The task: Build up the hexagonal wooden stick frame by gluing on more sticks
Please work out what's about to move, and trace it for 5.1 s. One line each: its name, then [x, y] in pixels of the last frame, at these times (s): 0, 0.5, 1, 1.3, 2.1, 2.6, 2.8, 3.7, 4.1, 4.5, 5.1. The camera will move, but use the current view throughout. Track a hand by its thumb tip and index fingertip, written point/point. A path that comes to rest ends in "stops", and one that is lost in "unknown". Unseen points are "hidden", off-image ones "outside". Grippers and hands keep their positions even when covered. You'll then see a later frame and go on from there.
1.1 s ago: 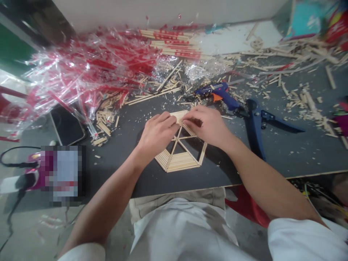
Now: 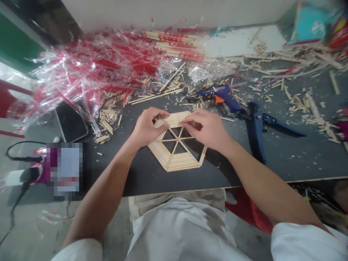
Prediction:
left hand: [167, 125]/[168, 117] [169, 123]/[169, 118] [172, 124]/[169, 117] [172, 124]/[169, 118] [176, 124]/[173, 125] [176, 126]/[177, 129] [176, 126]/[177, 130] [177, 126]/[176, 132] [178, 126]/[175, 132] [175, 125]/[177, 126] [161, 114]/[163, 122]
right hand: [182, 125]/[181, 125] [174, 127]/[176, 132] [175, 126]/[175, 130] [174, 127]/[173, 130] [183, 123]/[184, 125] [181, 125]/[185, 124] [180, 125]/[184, 124] [175, 125]/[186, 124] [175, 125]/[185, 124] [187, 111]/[189, 120] [192, 122]/[193, 125]

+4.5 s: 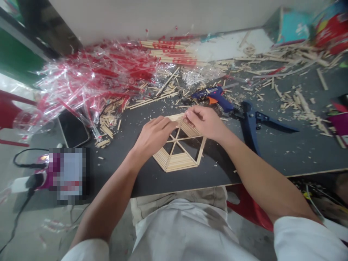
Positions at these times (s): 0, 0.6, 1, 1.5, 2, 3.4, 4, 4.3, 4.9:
left hand: [172, 127]/[174, 128] [158, 117]/[160, 124] [161, 120]/[164, 125] [164, 123]/[169, 123] [173, 128]/[176, 130] [174, 128]/[171, 136] [173, 128]/[170, 136] [173, 128]/[171, 136] [169, 126]/[169, 128]
right hand: [182, 113]/[185, 121] [188, 123]/[189, 126] [185, 117]/[191, 126] [181, 122]/[185, 127] [182, 121]/[181, 123] [180, 127]/[181, 132] [180, 126]/[180, 132] [180, 127]/[179, 133] [183, 122]/[183, 126]

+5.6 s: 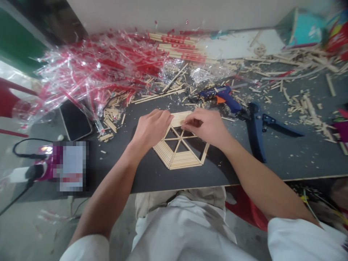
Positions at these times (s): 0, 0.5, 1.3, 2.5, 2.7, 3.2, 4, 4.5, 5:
hexagonal wooden stick frame: [179, 138] [180, 137] [181, 138] [181, 138] [181, 138] [181, 138] [180, 139] [186, 143] [191, 130]
left hand: [171, 116]/[165, 122] [173, 118]/[168, 123] [178, 125]/[175, 132] [178, 126]/[177, 133] [178, 126]/[177, 133] [177, 126]/[178, 129] [167, 119]/[165, 117] [169, 119]/[165, 123] [181, 126]/[173, 129]
right hand: [180, 125]/[184, 125] [184, 123]/[184, 126] [185, 120]/[190, 125] [187, 126]/[185, 130] [188, 125]/[185, 131] [189, 121]/[190, 124] [179, 129]/[178, 130] [181, 129]/[181, 133] [192, 120]/[191, 120]

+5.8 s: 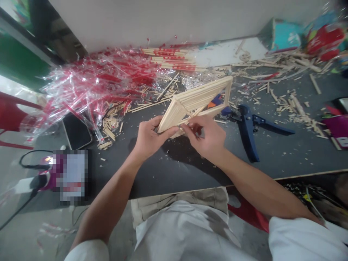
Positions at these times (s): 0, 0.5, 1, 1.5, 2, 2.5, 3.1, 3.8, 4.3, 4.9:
hexagonal wooden stick frame: [192, 113] [193, 114] [194, 114] [193, 113] [192, 113] [185, 124] [178, 134] [177, 134] [175, 140] [175, 140]
blue hot glue gun with orange trigger: [217, 100] [217, 100] [217, 100] [217, 100] [217, 100] [217, 100] [217, 100] [217, 100] [210, 100] [216, 92]
right hand: [183, 125]/[184, 122] [184, 126]/[178, 127] [184, 126]/[177, 126] [184, 126]/[177, 126] [199, 122]/[194, 130] [204, 110]/[197, 114] [196, 112]/[195, 116] [214, 98]/[211, 104] [209, 110]/[217, 101] [216, 104]/[220, 94]

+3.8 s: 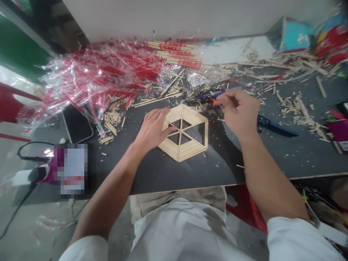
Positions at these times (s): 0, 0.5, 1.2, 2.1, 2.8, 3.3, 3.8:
blue hot glue gun with orange trigger: [214, 95] [217, 97] [225, 89] [221, 93] [228, 86] [213, 97] [207, 102]
left hand: [174, 127]/[171, 110] [172, 133]/[173, 118] [174, 131]/[170, 131] [175, 130]/[173, 123] [182, 134]/[184, 123] [175, 122]/[172, 105] [169, 119]/[170, 115]
right hand: [221, 96]/[217, 102] [214, 108]/[222, 100] [221, 103]/[226, 93] [205, 111]/[216, 101] [210, 102]/[218, 96] [209, 110]/[214, 105] [209, 113]/[211, 110]

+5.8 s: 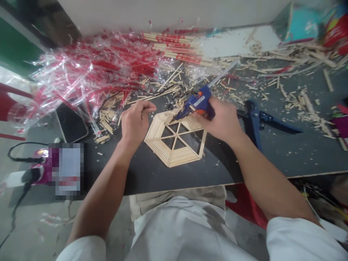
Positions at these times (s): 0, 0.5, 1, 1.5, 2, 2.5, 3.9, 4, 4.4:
blue hot glue gun with orange trigger: [198, 102] [194, 104] [193, 104] [197, 101] [204, 97] [219, 86] [230, 83] [230, 83] [235, 82]
left hand: [147, 106]/[153, 108] [153, 111]/[157, 113] [155, 111]/[161, 110] [166, 122]/[165, 110] [163, 116]/[162, 112] [147, 104]/[153, 107] [150, 107]/[154, 112] [149, 106]/[156, 111] [155, 107]/[156, 110]
right hand: [195, 113]/[199, 109] [194, 114]/[195, 106] [194, 115]/[194, 108] [196, 113]/[199, 105] [198, 110]/[203, 103] [209, 102]/[216, 93] [216, 96]/[224, 95] [217, 95]/[226, 96] [223, 97]/[232, 97]

